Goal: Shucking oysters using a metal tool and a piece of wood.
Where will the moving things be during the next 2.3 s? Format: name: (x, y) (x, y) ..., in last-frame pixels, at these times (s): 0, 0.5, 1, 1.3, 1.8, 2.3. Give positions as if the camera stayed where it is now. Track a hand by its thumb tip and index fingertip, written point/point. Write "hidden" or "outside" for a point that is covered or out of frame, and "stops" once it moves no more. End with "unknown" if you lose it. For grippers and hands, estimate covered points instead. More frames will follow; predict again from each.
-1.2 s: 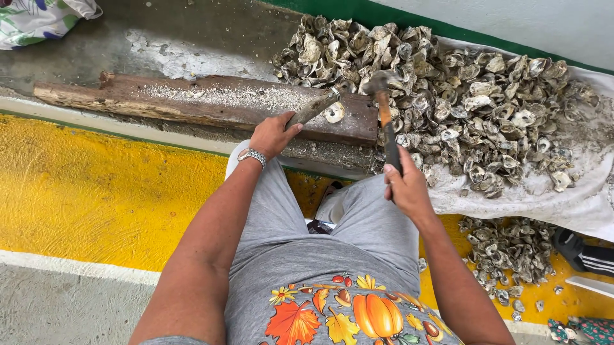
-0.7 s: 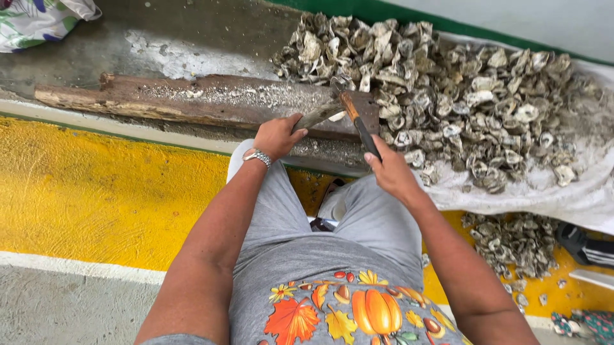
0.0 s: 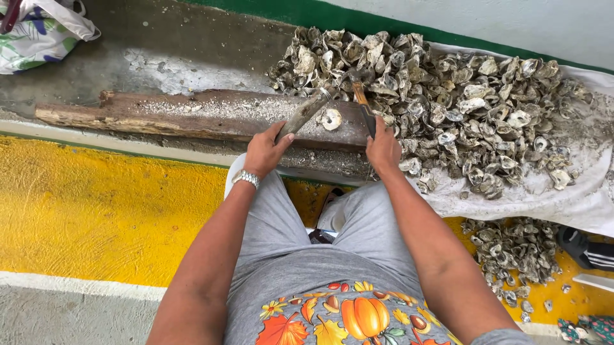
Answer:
wooden-handled metal punch tool: (302, 115) (295, 115) (311, 132) (298, 117) (269, 103) (278, 114)
white oyster shell: (331, 119) (334, 114) (443, 168) (496, 253) (517, 245) hidden
left hand: (294, 138)/(287, 125) (284, 139)/(275, 125) (295, 148)/(289, 135) (292, 136)/(287, 133) (277, 136)/(257, 117) (273, 141)/(261, 123)
right hand: (371, 140)/(381, 117) (342, 117)/(343, 115) (448, 174)/(449, 170) (497, 259)/(495, 259) (496, 243)/(494, 243) (429, 147)/(425, 143)

